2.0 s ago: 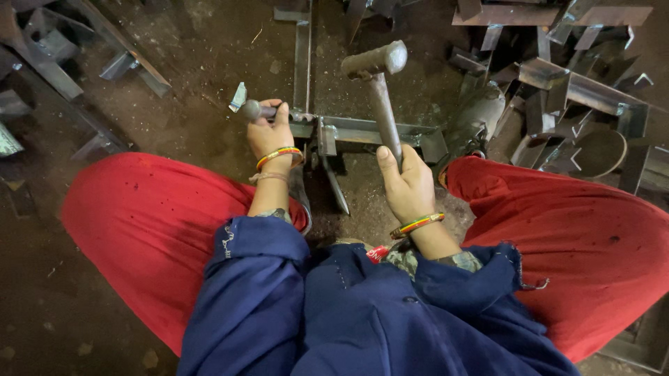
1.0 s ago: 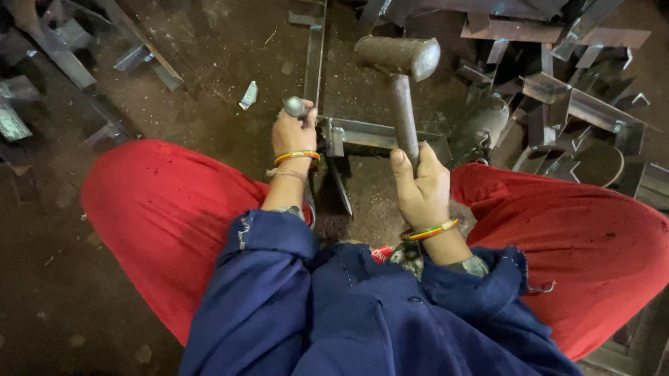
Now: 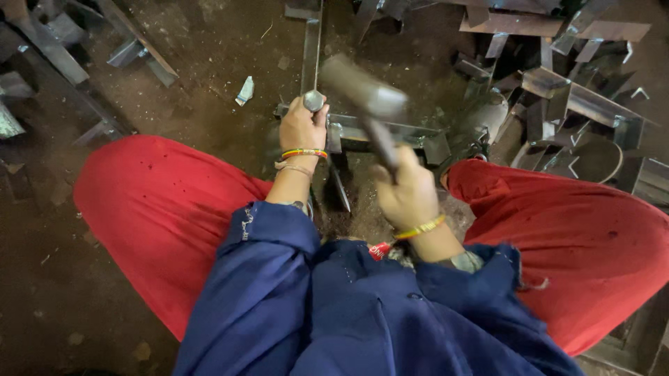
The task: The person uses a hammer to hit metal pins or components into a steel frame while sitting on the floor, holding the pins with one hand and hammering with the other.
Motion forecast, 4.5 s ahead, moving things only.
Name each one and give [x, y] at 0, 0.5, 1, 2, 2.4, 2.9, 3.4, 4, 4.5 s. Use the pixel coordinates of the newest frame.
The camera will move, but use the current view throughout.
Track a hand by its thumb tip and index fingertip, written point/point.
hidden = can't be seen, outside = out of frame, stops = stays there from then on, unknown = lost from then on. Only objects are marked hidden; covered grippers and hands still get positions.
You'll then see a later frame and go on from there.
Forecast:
metal hammer: [378, 134] [382, 112] [380, 113] [388, 105] [379, 111] [348, 142] [390, 123] [355, 134] [372, 172]
steel chisel with rounded head: [314, 104] [295, 108] [300, 106] [288, 124] [291, 128] [299, 130] [300, 131] [296, 138] [297, 139]
left hand: [323, 109]/[318, 101] [311, 108]/[306, 103] [316, 105]/[311, 99] [307, 121]/[302, 116] [309, 126]/[303, 120] [313, 127]/[303, 117] [315, 130]/[310, 121] [312, 135]/[306, 126] [312, 134]/[307, 126]
right hand: [375, 166]/[389, 161] [381, 152]/[393, 161] [379, 151]/[390, 157] [385, 145]/[398, 159] [379, 150]/[391, 159] [364, 171]/[383, 171] [389, 159]/[402, 166] [366, 169]/[385, 169] [369, 186]/[379, 175]

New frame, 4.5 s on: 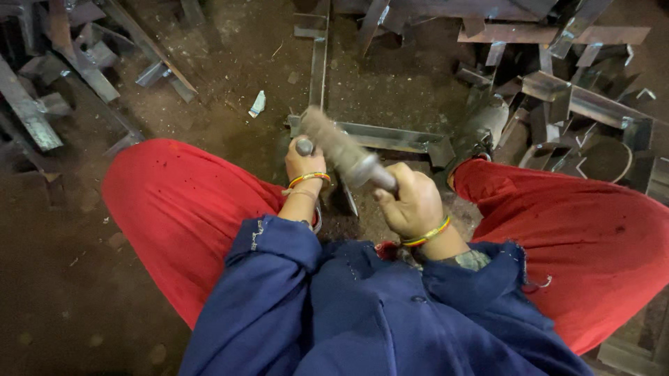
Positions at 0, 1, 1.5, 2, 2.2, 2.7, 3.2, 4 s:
metal hammer: [376, 174] [388, 131] [386, 129] [357, 192] [348, 183] [358, 181] [345, 219] [340, 201]
steel chisel with rounded head: [305, 146] [311, 159] [312, 159] [317, 152] [316, 152] [304, 160] [310, 159] [305, 159]
left hand: [319, 141]/[315, 135] [322, 156]/[318, 145] [323, 155]/[318, 145] [329, 149]/[322, 139] [322, 149]/[316, 142] [320, 148]/[314, 142] [322, 153]/[317, 144] [318, 155]/[308, 147]
right hand: [373, 187]/[383, 177] [387, 160]/[399, 162] [385, 161]/[397, 162] [370, 206]/[382, 193] [360, 203]/[380, 196] [370, 204]/[388, 197] [362, 227]/[373, 212] [353, 218]/[372, 210]

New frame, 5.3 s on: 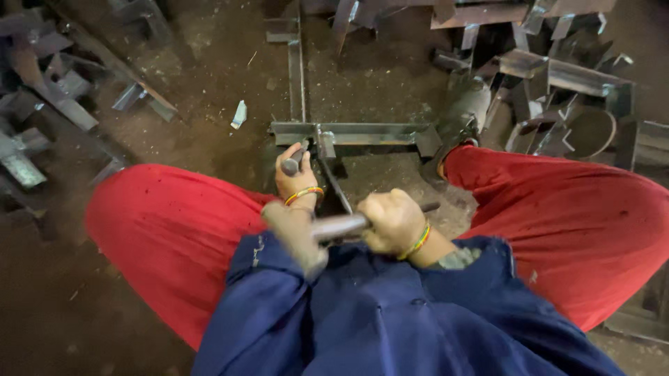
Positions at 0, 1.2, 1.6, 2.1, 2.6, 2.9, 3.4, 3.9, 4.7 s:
metal hammer: [341, 226] [332, 207] [317, 221] [321, 210] [332, 196] [326, 213] [324, 202] [339, 165] [521, 106]
steel chisel with rounded head: [295, 160] [293, 167] [289, 167] [286, 167] [287, 164] [288, 164] [287, 167] [266, 161] [317, 166]
left hand: [305, 157]/[296, 151] [302, 162]/[291, 154] [298, 161]/[287, 154] [294, 160]/[284, 155] [298, 158]/[286, 153] [297, 160]/[286, 155] [298, 159]/[287, 154] [281, 154]/[271, 152] [328, 160]/[320, 155]
right hand: [353, 228]/[364, 211] [343, 222]/[361, 210] [334, 233]/[349, 217] [334, 222]/[353, 209] [340, 213]/[359, 201] [340, 222]/[356, 207] [334, 216]/[355, 206] [349, 184]/[368, 184] [499, 135]/[477, 150]

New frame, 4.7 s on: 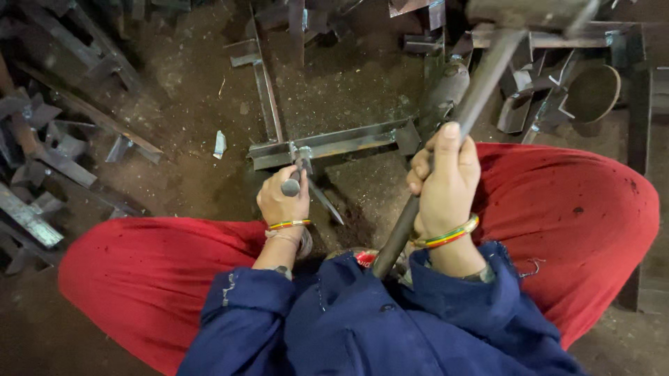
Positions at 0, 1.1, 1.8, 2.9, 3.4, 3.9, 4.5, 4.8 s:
metal hammer: [478, 92] [450, 95] [447, 100] [441, 102] [469, 131] [490, 138] [444, 157] [447, 156]
steel chisel with rounded head: [295, 180] [309, 186] [317, 203] [315, 203] [315, 240] [336, 242] [329, 231] [329, 228]
left hand: [305, 172]/[296, 169] [316, 186]/[307, 182] [319, 203]/[321, 201] [317, 211]/[319, 198] [334, 237]/[324, 228] [352, 246]/[343, 235] [339, 235]/[332, 226] [338, 235]/[331, 224]
right hand: [459, 128]/[441, 146] [432, 132]/[419, 153] [427, 133]/[418, 152] [420, 135]/[413, 154] [447, 159]/[437, 178] [469, 152]/[459, 170] [424, 169]/[425, 183] [426, 169]/[428, 181]

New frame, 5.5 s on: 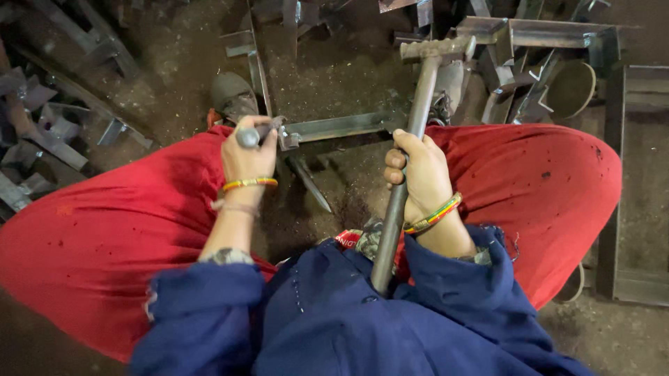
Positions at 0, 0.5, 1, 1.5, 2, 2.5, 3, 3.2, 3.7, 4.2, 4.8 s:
metal hammer: [420, 107] [406, 104] [398, 95] [347, 100] [430, 20] [357, 81] [359, 74] [376, 60] [338, 105] [379, 69] [383, 93]
steel chisel with rounded head: [259, 132] [295, 101] [308, 92] [307, 88] [306, 83] [299, 85] [292, 96] [299, 96] [293, 97] [301, 100] [297, 95]
left hand: [276, 132]/[269, 124] [293, 111]/[293, 103] [295, 101]/[302, 95] [296, 106]/[302, 97] [296, 102]/[302, 95] [293, 105]/[297, 98] [288, 109]/[294, 103] [290, 112]/[298, 103] [285, 116]/[292, 106] [292, 112]/[297, 106] [292, 110]/[294, 106]
right hand: [398, 131]/[403, 142] [388, 125]/[392, 133] [382, 118]/[386, 132] [342, 124]/[346, 141] [410, 45]/[407, 65] [344, 124]/[355, 133] [352, 113]/[359, 126] [364, 101]/[365, 115] [341, 132]/[355, 143] [365, 107]/[368, 119] [357, 123]/[364, 131]

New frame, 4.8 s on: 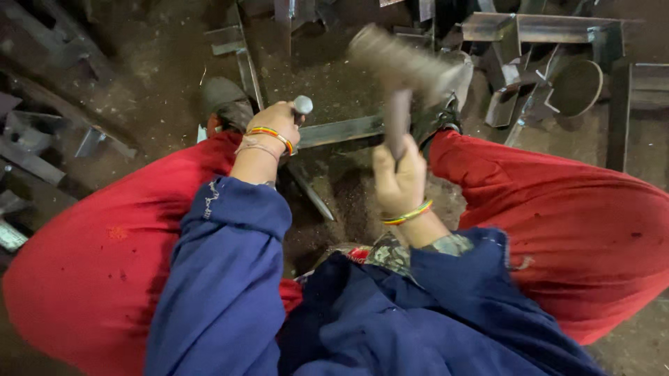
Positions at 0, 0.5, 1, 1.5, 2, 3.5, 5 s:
metal hammer: [397, 115] [371, 97] [351, 128] [340, 136] [397, 107] [344, 130] [368, 100]
right hand: [370, 150]/[377, 154] [363, 138]/[371, 147] [357, 153]/[372, 159] [347, 163]/[364, 170] [374, 148]/[375, 154] [350, 160]/[365, 165] [364, 141]/[374, 150]

